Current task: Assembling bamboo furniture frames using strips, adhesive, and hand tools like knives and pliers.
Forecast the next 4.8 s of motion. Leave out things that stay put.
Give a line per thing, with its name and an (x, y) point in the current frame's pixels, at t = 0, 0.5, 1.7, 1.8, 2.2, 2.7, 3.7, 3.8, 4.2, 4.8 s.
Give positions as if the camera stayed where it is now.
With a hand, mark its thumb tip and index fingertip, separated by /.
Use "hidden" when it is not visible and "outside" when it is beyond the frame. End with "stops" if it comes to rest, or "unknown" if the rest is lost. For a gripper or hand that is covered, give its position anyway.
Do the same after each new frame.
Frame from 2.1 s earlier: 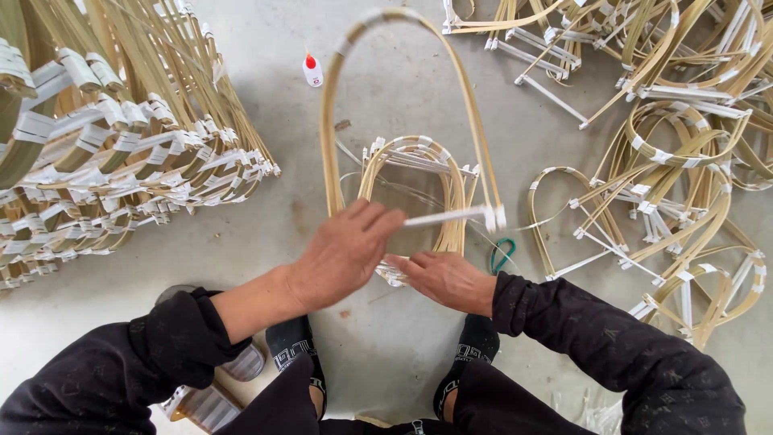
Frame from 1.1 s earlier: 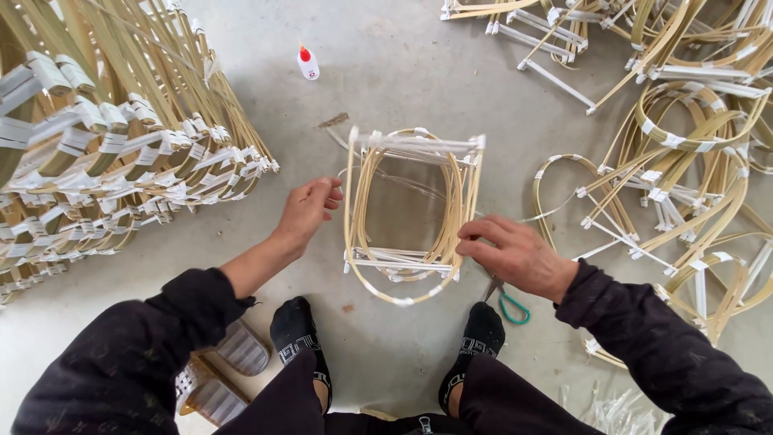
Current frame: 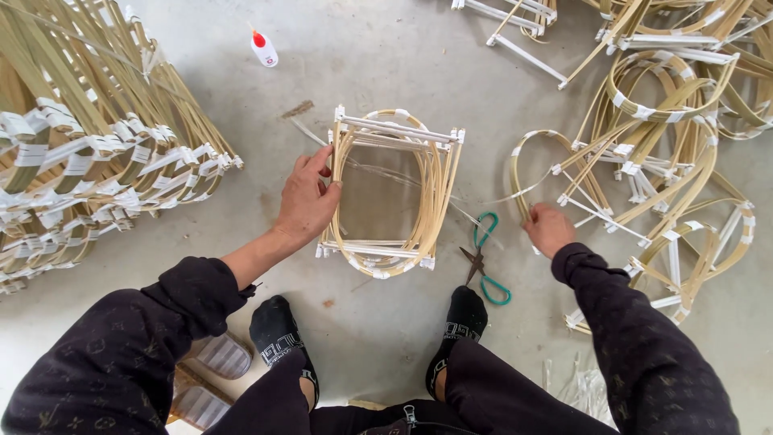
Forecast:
bamboo arch frame with white crossbar: (556, 187) (669, 98) (387, 199) (387, 199) (387, 199) (387, 199) hidden hidden hidden hidden
bamboo arch frame with white crossbar: hidden hidden (624, 162) (632, 158) (638, 114) (449, 115) (399, 191) (398, 189) (406, 186) (410, 184)
bamboo arch frame with white crossbar: hidden hidden hidden hidden (698, 105) (640, 92) (583, 162) stops
left hand: (336, 185)/(331, 145) (329, 183)/(326, 145) (329, 191)/(329, 163) (329, 191)/(329, 162) (501, 179)/(486, 127) (403, 91)/(420, 37) (344, 171)/(320, 145) (347, 168)/(330, 141) (355, 166)/(337, 135) (328, 159)/(354, 165)
right hand: (523, 225)/(533, 219) (679, 140)/(680, 140) (613, 220)/(616, 206) (623, 201)/(632, 193) (718, 110)/(696, 129) (745, 100)/(703, 117) (472, 225)/(464, 188) (468, 228)/(457, 191) (475, 230)/(461, 193) (449, 191)/(430, 197)

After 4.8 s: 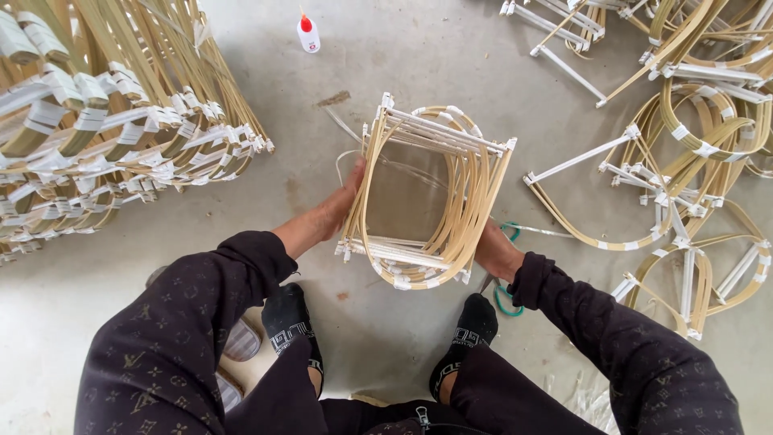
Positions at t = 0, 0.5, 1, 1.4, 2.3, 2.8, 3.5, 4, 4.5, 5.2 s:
stack of bamboo arch frames: (423, 197) (455, 199) (443, 207) stops
bamboo arch frame with white crossbar: (435, 193) (464, 200) (464, 200) hidden hidden hidden hidden hidden hidden hidden
white plastic tie strip: (341, 161) (341, 161) (360, 193) (330, 192) (337, 168) (363, 201) (383, 219) (423, 214) (428, 225) (411, 193)
left hand: (360, 157)/(382, 168) (385, 173)/(393, 177) (331, 199)/(336, 203) (340, 186)/(332, 202) (352, 187)/(360, 166) (342, 164)/(351, 166) (397, 187)/(407, 190) (419, 190)/(425, 187) (422, 212)/(432, 208) (378, 154)/(377, 185)
right hand: (471, 205)/(450, 209) (498, 214)/(479, 219) (608, 161)/(600, 147) (419, 190)/(415, 181) (428, 184)/(427, 172) (487, 184)/(481, 183) (400, 205)/(390, 192) (438, 201)/(429, 174) (431, 195)/(422, 201) (447, 167)/(435, 178)

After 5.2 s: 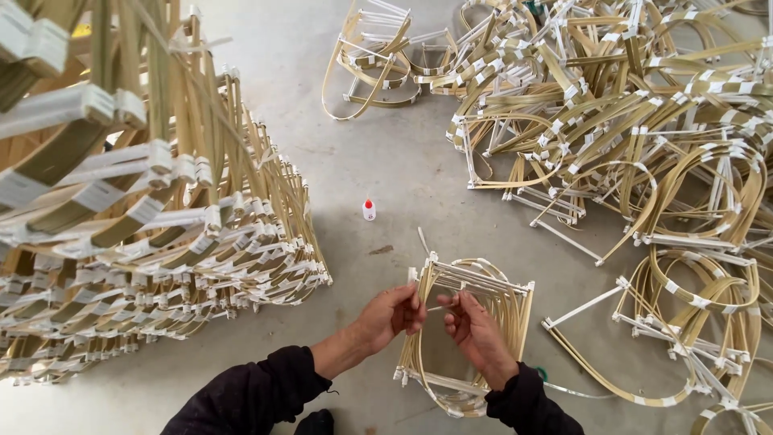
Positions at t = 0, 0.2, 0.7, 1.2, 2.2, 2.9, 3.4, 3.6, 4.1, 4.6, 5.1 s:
white plastic tie strip: (435, 307) (433, 307) (450, 302) (447, 310) (430, 313) (428, 310) (433, 309) (432, 284) stops
white plastic tie strip: hidden hidden hidden hidden hidden hidden hidden hidden hidden (476, 340) (491, 331)
left hand: (410, 283)/(410, 306) (408, 292)/(399, 307) (434, 310)/(436, 318) (438, 313)/(443, 273) (424, 305)/(421, 303) (428, 306)/(420, 302) (419, 309)/(415, 301) (452, 330)/(453, 318) (436, 325)/(445, 311) (436, 314)/(442, 300) (440, 315)/(447, 303)
right hand: (466, 292)/(457, 302) (466, 297)/(464, 309) (456, 305)/(449, 297) (432, 311)/(432, 307) (435, 305)/(432, 306) (439, 304)/(430, 304) (453, 298)/(453, 294) (473, 287)/(471, 277) (492, 333)/(502, 313) (488, 353)/(492, 350) (518, 341)/(504, 332)

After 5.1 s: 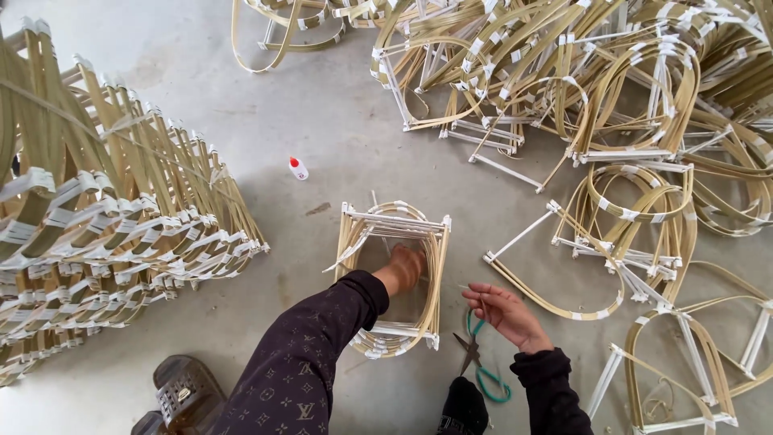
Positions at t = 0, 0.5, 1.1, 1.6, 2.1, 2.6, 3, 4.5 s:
white plastic tie strip: (459, 286) (488, 301) (489, 308) (466, 319) (477, 318) (472, 315) (464, 301) (483, 282)
left hand: (411, 278)/(417, 264) (410, 294)/(408, 290) (456, 309)/(457, 307) (455, 319)/(460, 317) (467, 315)/(467, 314) (465, 328)/(471, 323) (454, 315)/(451, 320) (482, 285)/(474, 296)
right hand: (483, 293)/(470, 287) (535, 298)/(525, 293) (467, 293)/(465, 283) (467, 290)/(467, 269) (489, 316)/(484, 295) (462, 305)/(463, 295) (475, 292)/(466, 283) (478, 298)/(473, 281)

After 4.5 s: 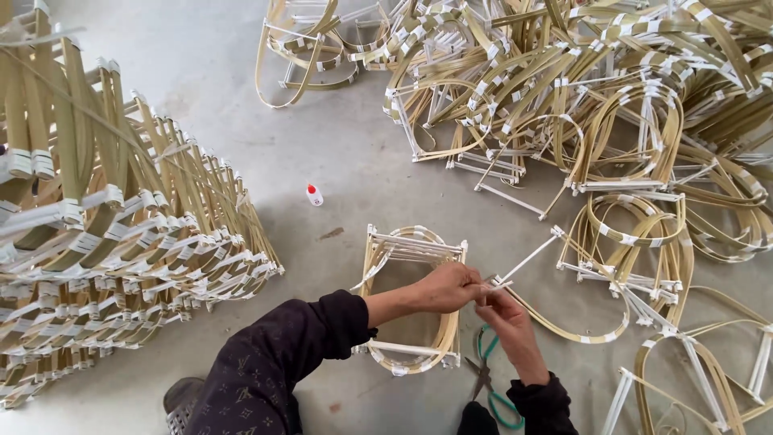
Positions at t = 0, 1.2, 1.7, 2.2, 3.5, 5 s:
stack of bamboo arch frames: (412, 298) (412, 298) (412, 298) (412, 298) (417, 287) (308, 217)
white glue bottle with red cap: (314, 195) (314, 195) (314, 195) (314, 195) (330, 161) (319, 158)
white plastic tie strip: (489, 290) (489, 277) (476, 305) (478, 295) (488, 309) (488, 309)
left hand: (489, 291)/(481, 303) (475, 302)/(473, 301) (468, 300)/(469, 295) (467, 298)/(463, 295) (340, 168)/(326, 161) (340, 273)/(363, 243)
right hand: (485, 305)/(480, 288) (490, 298)/(487, 298) (480, 307)/(472, 303) (480, 293)/(479, 290) (475, 357)/(478, 338) (437, 310)/(433, 295)

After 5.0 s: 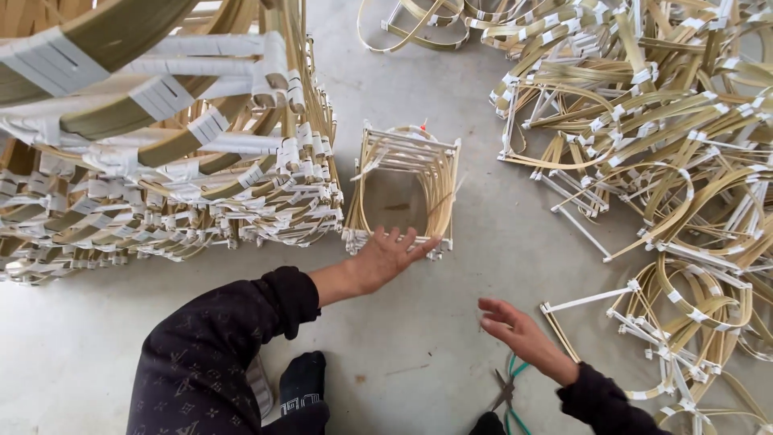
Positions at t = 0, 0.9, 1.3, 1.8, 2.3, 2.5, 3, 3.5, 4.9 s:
stack of bamboo arch frames: (402, 193) (410, 150) (410, 179) stops
bunch of white plastic tie strips: hidden hidden hidden outside outside outside outside (557, 391) (493, 314)
left hand: (400, 256)/(439, 236) (389, 204)/(434, 181) (441, 286)/(478, 257) (456, 349)/(484, 332) (484, 365)/(508, 347) (488, 368)/(514, 349) (506, 383)/(524, 363) (560, 360)/(560, 375) (474, 303)/(463, 312)
right hand: (485, 323)/(479, 305) (532, 412)/(531, 394) outside outside outside outside outside (588, 384)/(578, 364) (561, 386)/(553, 370)

